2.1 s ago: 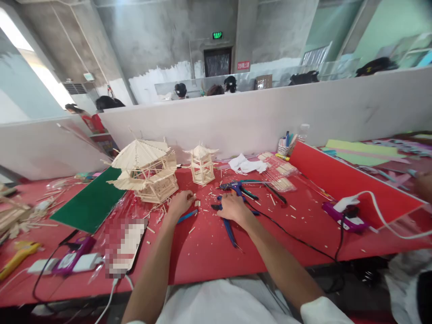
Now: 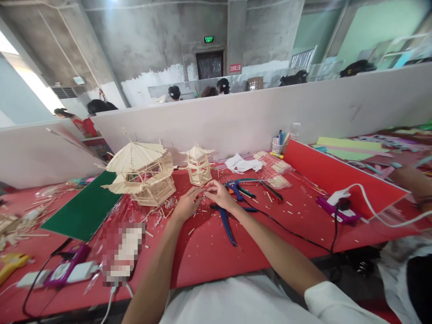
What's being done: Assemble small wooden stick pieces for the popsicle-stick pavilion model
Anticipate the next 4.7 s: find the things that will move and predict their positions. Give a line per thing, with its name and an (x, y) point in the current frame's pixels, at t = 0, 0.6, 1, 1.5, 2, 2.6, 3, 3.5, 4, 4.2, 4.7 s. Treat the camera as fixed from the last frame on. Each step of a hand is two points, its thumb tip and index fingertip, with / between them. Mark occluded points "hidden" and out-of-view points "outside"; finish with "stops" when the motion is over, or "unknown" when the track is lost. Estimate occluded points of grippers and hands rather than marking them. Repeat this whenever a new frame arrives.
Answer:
right hand: (204, 194)/(207, 188) (205, 193)/(208, 188) (206, 193)/(209, 187) (208, 194)/(209, 188) (209, 194)/(210, 188) (208, 196)/(210, 190) (212, 188)/(214, 185) (206, 193)/(209, 189) stops

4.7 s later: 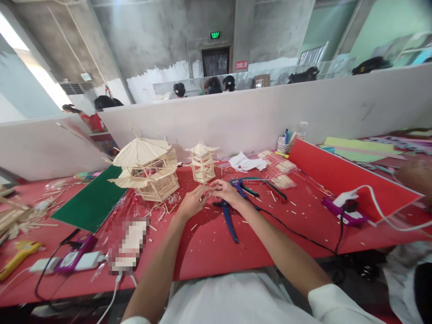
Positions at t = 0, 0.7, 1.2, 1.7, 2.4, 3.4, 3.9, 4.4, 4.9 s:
left hand: (208, 197)/(213, 190) (208, 196)/(212, 190) (209, 196)/(212, 190) (208, 196)/(212, 189) (207, 195)/(210, 186) (203, 200)/(207, 199) (203, 200)/(206, 200) (204, 193)/(206, 189) (208, 194)/(211, 190)

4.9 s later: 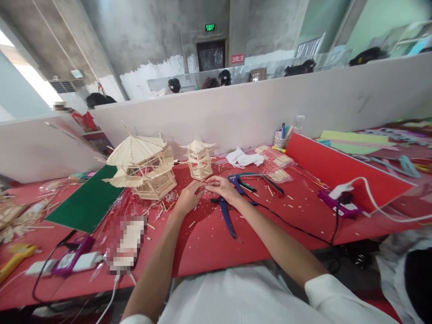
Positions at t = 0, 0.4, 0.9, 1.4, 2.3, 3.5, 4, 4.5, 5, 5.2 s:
small wooden stick assembly: (205, 185) (204, 185) (205, 186) (206, 186) (206, 184) (212, 178) (212, 178) (224, 168) (220, 171) (218, 173)
left hand: (206, 191)/(208, 187) (205, 192)/(208, 187) (206, 193)/(210, 185) (205, 191)/(205, 183) (204, 191)/(206, 181) (174, 199)/(178, 195) (173, 201)/(179, 195) (175, 196)/(182, 191) (183, 196)/(185, 195) (183, 195)/(185, 196)
right hand: (207, 188)/(207, 183) (207, 189)/(208, 181) (207, 189)/(209, 181) (207, 185)/(209, 180) (207, 185)/(209, 181) (213, 177)/(214, 176) (213, 177)/(215, 176) (224, 169)/(226, 167) (221, 171)/(222, 169) (219, 173)/(220, 171)

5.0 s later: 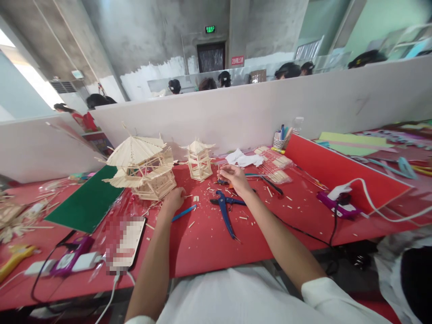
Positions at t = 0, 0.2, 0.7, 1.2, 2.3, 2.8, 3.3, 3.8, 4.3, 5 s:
small wooden stick assembly: (220, 172) (218, 174) (206, 188) (203, 193) (203, 196) (201, 201) (202, 203) stops
thin wooden stick: (187, 196) (187, 196) (200, 188) (201, 189) (197, 191) (195, 189) hidden hidden hidden (200, 192)
left hand: (183, 197)/(185, 196) (183, 196)/(185, 196) (197, 188)/(197, 186) (201, 190)/(200, 186) (195, 187)/(196, 185) (194, 191)/(197, 189) (195, 191)/(197, 189) (194, 191)/(197, 190) (194, 192)/(197, 190) (201, 188)/(200, 189)
right hand: (220, 172)/(222, 170) (218, 174)/(220, 172) (206, 191)/(206, 189) (203, 195)/(204, 191) (203, 195)/(203, 194) (203, 202)/(200, 202) (203, 205)/(201, 205) (204, 205)/(202, 206) (203, 204)/(201, 204) (198, 198)/(200, 200)

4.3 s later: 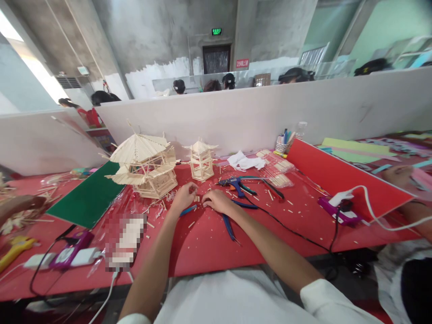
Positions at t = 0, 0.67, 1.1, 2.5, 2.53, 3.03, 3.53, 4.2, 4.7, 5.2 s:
blue craft knife: (188, 210) (188, 210) (182, 213) (192, 201) (192, 202) (189, 202) (189, 200) (186, 199) (175, 188) (194, 200)
left hand: (195, 192)/(198, 190) (202, 188)/(201, 189) (190, 211)/(191, 207) (192, 209)/(194, 208) (193, 210)/(195, 208) (189, 206)/(188, 208) (188, 206)/(189, 208) (185, 201)/(186, 202) (174, 192)/(175, 187) (195, 206)/(198, 206)
right hand: (204, 204)/(201, 204) (199, 198)/(201, 200) (205, 192)/(207, 194) stops

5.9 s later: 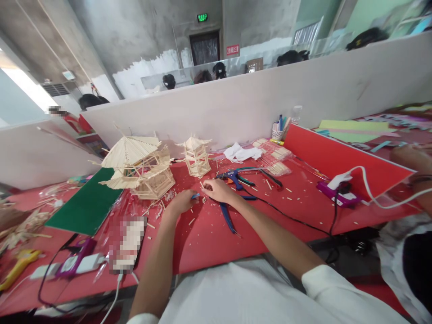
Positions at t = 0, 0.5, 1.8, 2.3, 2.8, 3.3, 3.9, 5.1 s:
blue craft knife: (194, 197) (189, 199) (174, 194) (179, 186) (181, 200) (178, 215) stops
left hand: (194, 202)/(197, 203) (190, 206)/(193, 207) (177, 201)/(177, 200) (181, 185)/(184, 188) (183, 200)/(183, 201) (179, 199)/(182, 200) (197, 191)/(200, 191) (177, 189)/(182, 181)
right hand: (203, 190)/(204, 192) (203, 190)/(204, 192) (203, 191)/(204, 193) (203, 189)/(199, 181) (203, 188)/(200, 184) (204, 189)/(201, 185) (202, 189)/(201, 190) (203, 184)/(200, 186)

